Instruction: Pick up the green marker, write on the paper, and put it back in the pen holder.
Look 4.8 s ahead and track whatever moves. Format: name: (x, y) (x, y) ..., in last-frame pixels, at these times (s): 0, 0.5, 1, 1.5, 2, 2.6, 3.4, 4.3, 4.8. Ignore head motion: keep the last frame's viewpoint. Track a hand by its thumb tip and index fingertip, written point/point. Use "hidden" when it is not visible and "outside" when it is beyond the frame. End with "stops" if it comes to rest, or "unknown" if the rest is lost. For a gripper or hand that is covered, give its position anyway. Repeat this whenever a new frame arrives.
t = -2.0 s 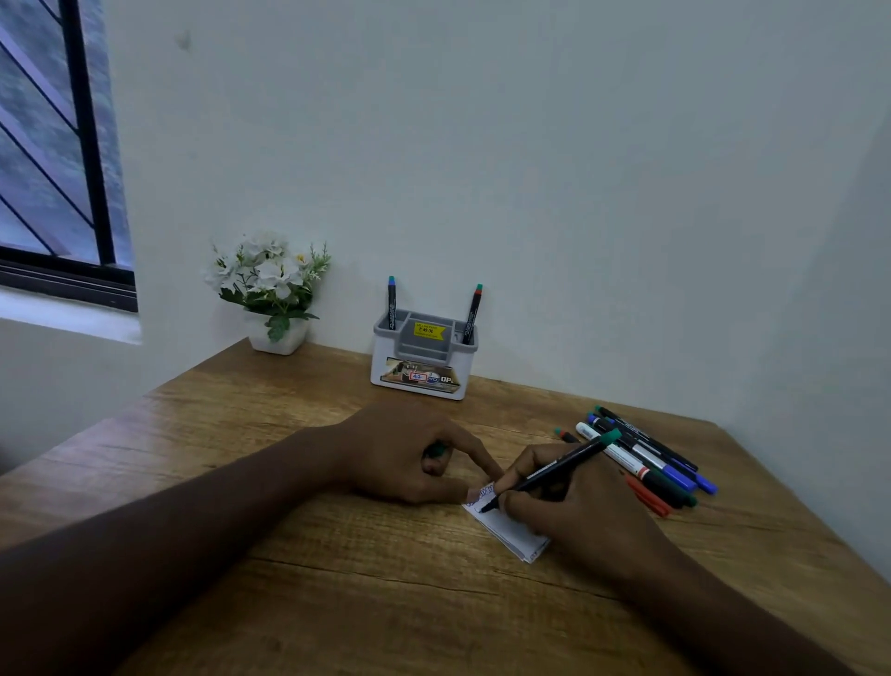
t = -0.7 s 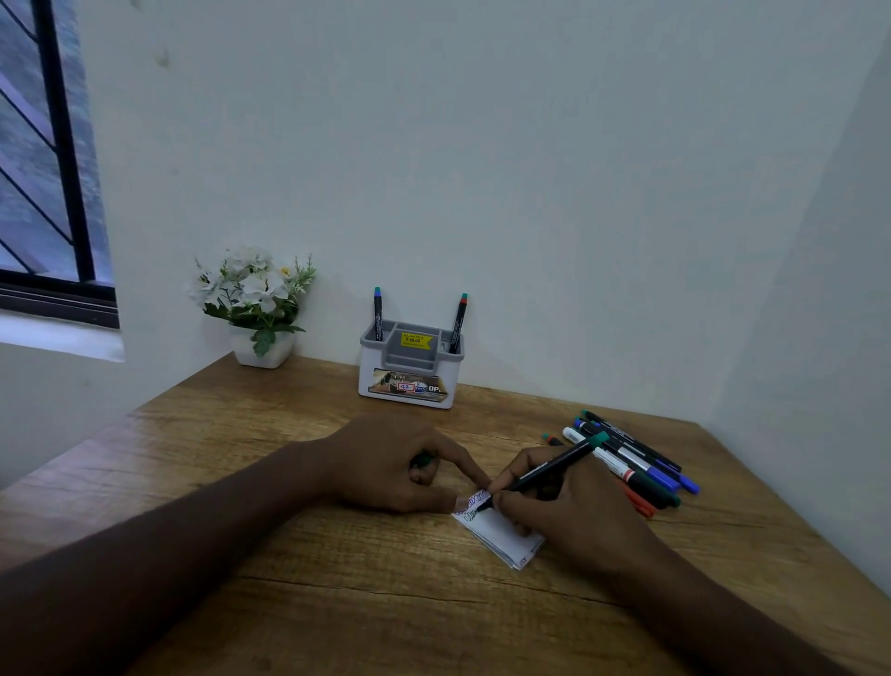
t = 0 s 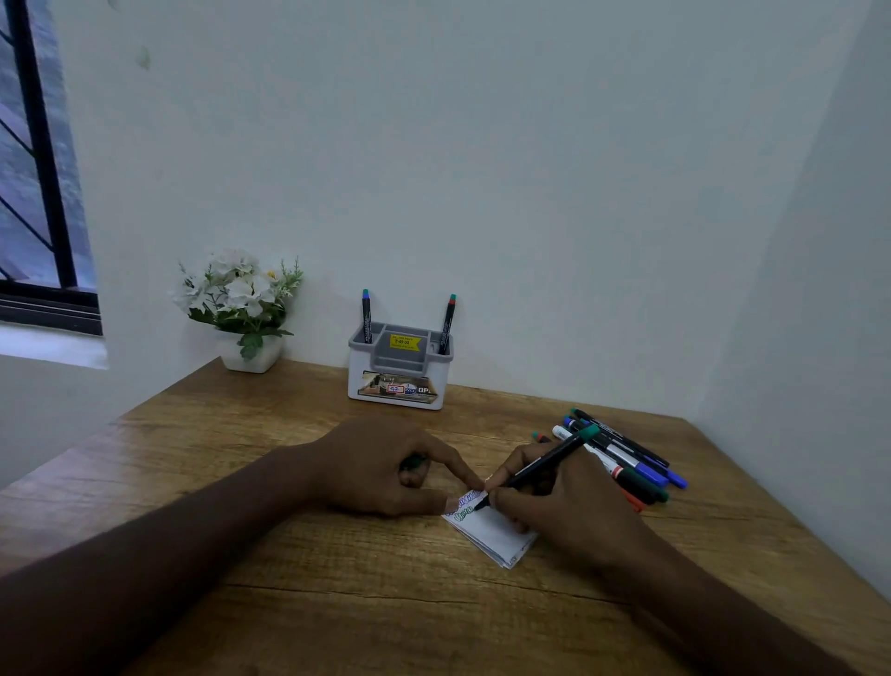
green marker with black barrel: (540, 466) (544, 463) (546, 462) (547, 460) (550, 458) (575, 439) (544, 447) (515, 434) (510, 414)
left hand: (458, 496)/(484, 469) (458, 496)/(485, 468) (458, 494)/(479, 463) (457, 497)/(481, 466) (459, 496)/(486, 467) (449, 462)/(472, 397) (460, 471)/(481, 429) (499, 482)/(517, 410) (506, 428)/(526, 392)
right hand: (492, 491)/(490, 493) (498, 485)/(494, 488) (502, 482)/(500, 484) (504, 479)/(503, 481) (508, 478)/(507, 479) (536, 440)/(513, 432) (518, 447)/(511, 444) (478, 451)/(476, 461) (502, 415)/(491, 429)

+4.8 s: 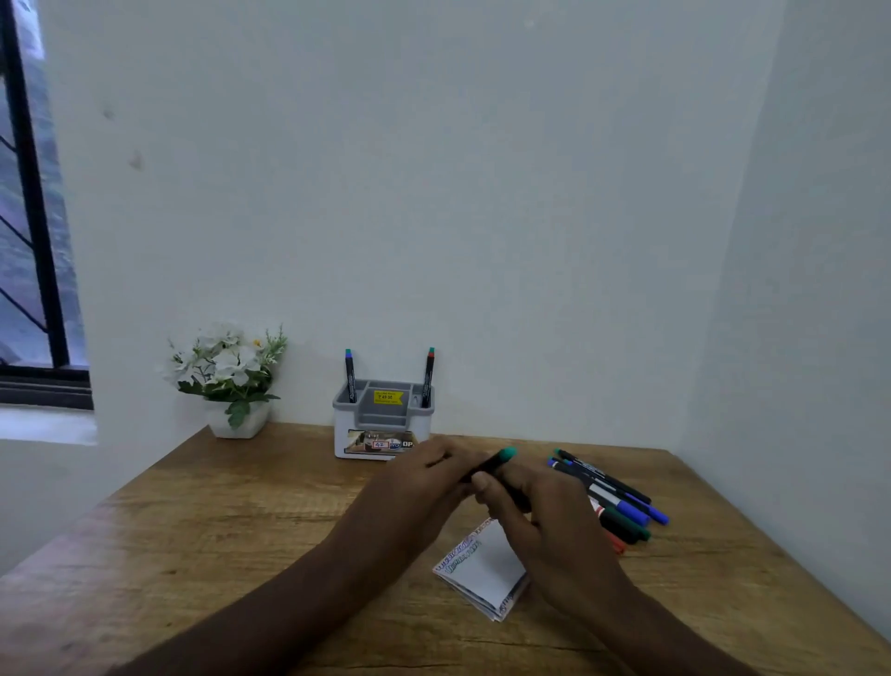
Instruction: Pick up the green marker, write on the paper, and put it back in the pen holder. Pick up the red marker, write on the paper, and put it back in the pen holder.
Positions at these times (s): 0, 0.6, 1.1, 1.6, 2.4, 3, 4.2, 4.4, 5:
green marker with black barrel: (483, 468) (422, 354) (415, 379) stops
red marker with black barrel: (613, 541) (613, 541) (613, 541) (544, 439) (487, 487) (530, 477) (518, 500) stops
left hand: (480, 483)/(497, 445) (426, 370)/(428, 321) (460, 461)/(458, 434) (483, 537)/(478, 500) (479, 501)/(482, 526) (492, 584)/(476, 525) (488, 583)/(466, 531) stops
right hand: (474, 471)/(467, 484) (484, 502)/(481, 495) (570, 490)/(559, 485) (545, 455)/(537, 448) (481, 477)/(469, 501) (519, 486)/(524, 481) (499, 518)/(498, 525) (501, 517)/(499, 523) (505, 513)/(505, 519)

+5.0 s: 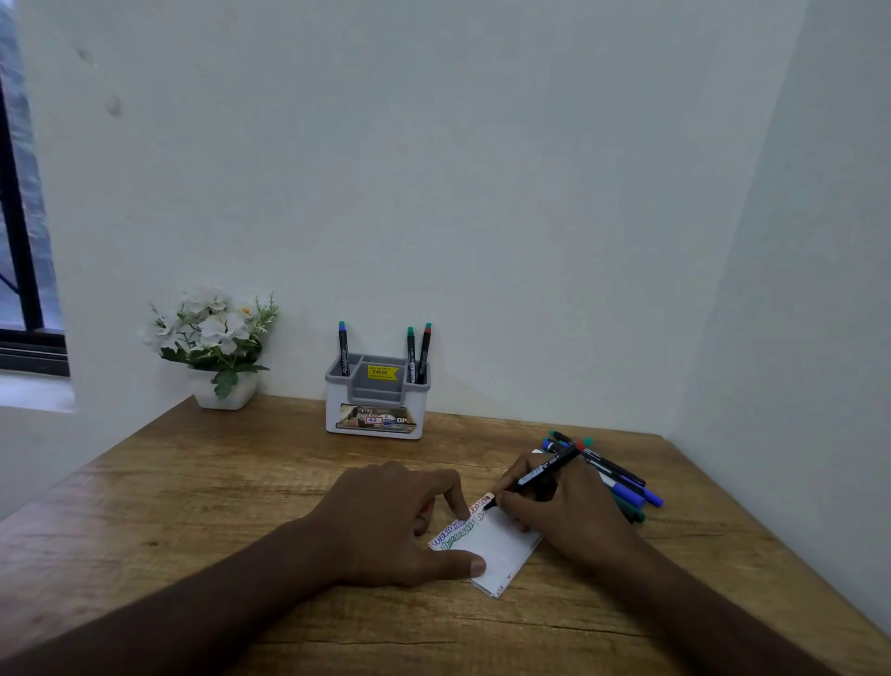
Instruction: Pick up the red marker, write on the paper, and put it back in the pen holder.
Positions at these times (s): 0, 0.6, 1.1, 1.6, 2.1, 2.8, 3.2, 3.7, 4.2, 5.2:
red marker with black barrel: (540, 474) (543, 472) (545, 470) (550, 467) (551, 466) (511, 487) (497, 497) (506, 444) (379, 328) (328, 360)
black marker with white barrel: (618, 506) (618, 506) (618, 506) (618, 506) (618, 506) (618, 506) (618, 506) (618, 506) (618, 506) (573, 464)
left hand: (488, 563)/(464, 510) (487, 562)/(462, 510) (487, 564)/(462, 511) (487, 563)/(463, 512) (464, 512)/(469, 442) (459, 530)/(493, 430) (480, 526)/(504, 444) (485, 479)/(499, 420) (397, 372)/(382, 302) (403, 417)/(396, 361)
right hand: (502, 492)/(502, 498) (509, 492)/(506, 496) (512, 491)/(508, 494) (509, 487)/(514, 485) (519, 467)/(501, 472) (468, 488)/(462, 483) (457, 515)/(455, 506) (475, 450)/(478, 482) (444, 509)/(448, 425) (524, 467)/(517, 453)

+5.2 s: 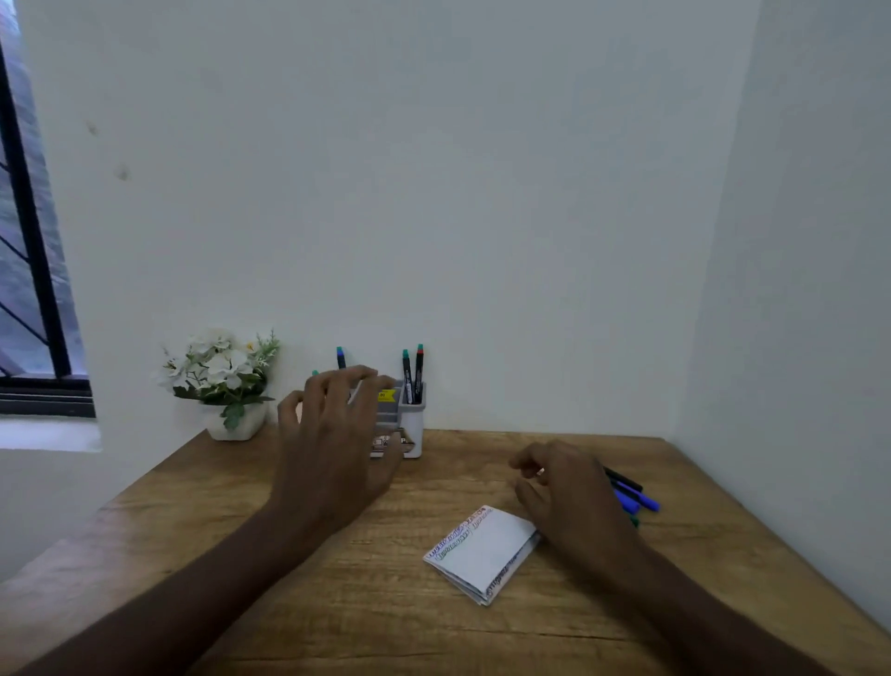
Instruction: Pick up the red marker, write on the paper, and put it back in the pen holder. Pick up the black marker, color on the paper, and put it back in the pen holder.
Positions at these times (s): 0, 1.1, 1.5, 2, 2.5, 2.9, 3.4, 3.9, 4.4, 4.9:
black marker with white barrel: (542, 475) (501, 451) (469, 478) (469, 469) (485, 453) (498, 488) (493, 513) (492, 511) (499, 511) (499, 508)
left hand: (393, 438)/(383, 385) (468, 539)/(460, 477) (458, 496)/(472, 495) (463, 481)/(472, 496) (459, 497)/(457, 462) (432, 536)/(451, 519) stops
right hand: (514, 479)/(507, 465) (492, 453)/(496, 449) (461, 487)/(463, 486) (466, 473)/(458, 479) (488, 449)/(478, 452) (486, 495)/(482, 492) (470, 540)/(469, 535) (463, 538)/(469, 525) (465, 535)/(479, 514) (471, 531)/(475, 524)

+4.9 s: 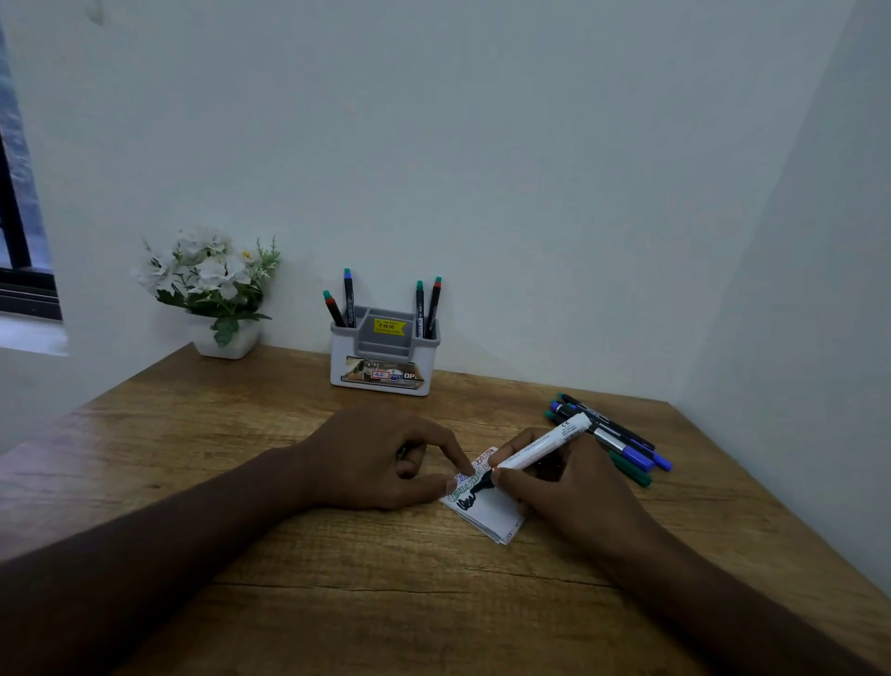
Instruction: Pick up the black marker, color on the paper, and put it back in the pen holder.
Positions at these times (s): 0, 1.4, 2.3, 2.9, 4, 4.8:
black marker with white barrel: (533, 452) (544, 445) (586, 416) (549, 427) (518, 440) (450, 327)
left hand: (457, 477)/(472, 457) (457, 479)/(472, 461) (457, 465)/(473, 407) (447, 446)/(474, 387) (465, 433)/(481, 413) (454, 353)/(452, 288)
right hand: (493, 473)/(497, 466) (503, 459)/(526, 453) (545, 423)/(545, 418) (543, 427)/(536, 414) (510, 440)/(509, 430) (508, 431)/(540, 392)

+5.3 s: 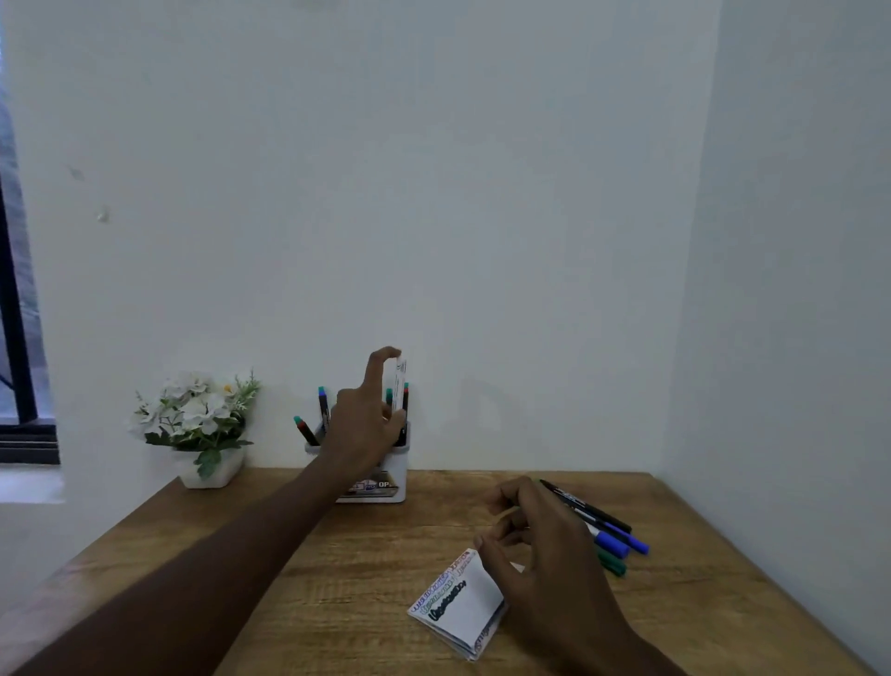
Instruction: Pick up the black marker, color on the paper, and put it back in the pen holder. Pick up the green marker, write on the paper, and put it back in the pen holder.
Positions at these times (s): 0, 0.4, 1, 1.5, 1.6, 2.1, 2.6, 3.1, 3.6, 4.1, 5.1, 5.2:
black marker with white barrel: (400, 389) (394, 417) stops
green marker with black barrel: (606, 557) (574, 550) (522, 536) (472, 524) (468, 521) (471, 518) (520, 492) (514, 532) (512, 537) (517, 535) (522, 532) (524, 531)
left hand: (401, 414)/(398, 350) (397, 424)/(384, 380) (466, 622)/(466, 577) (456, 562)/(466, 521) (448, 553)/(468, 534) (448, 532)/(464, 551) (449, 586)/(441, 515) (457, 626)/(456, 553) stops
right hand: (474, 535)/(486, 507) (523, 519)/(511, 513) (578, 537)/(575, 532) (455, 542)/(460, 523) (450, 532)/(449, 529) (458, 525)/(442, 523) (519, 479)/(507, 492) (479, 554)/(476, 553) (479, 564)/(475, 563) (486, 558)/(484, 561) (489, 552)/(488, 553) (492, 553)/(490, 554)

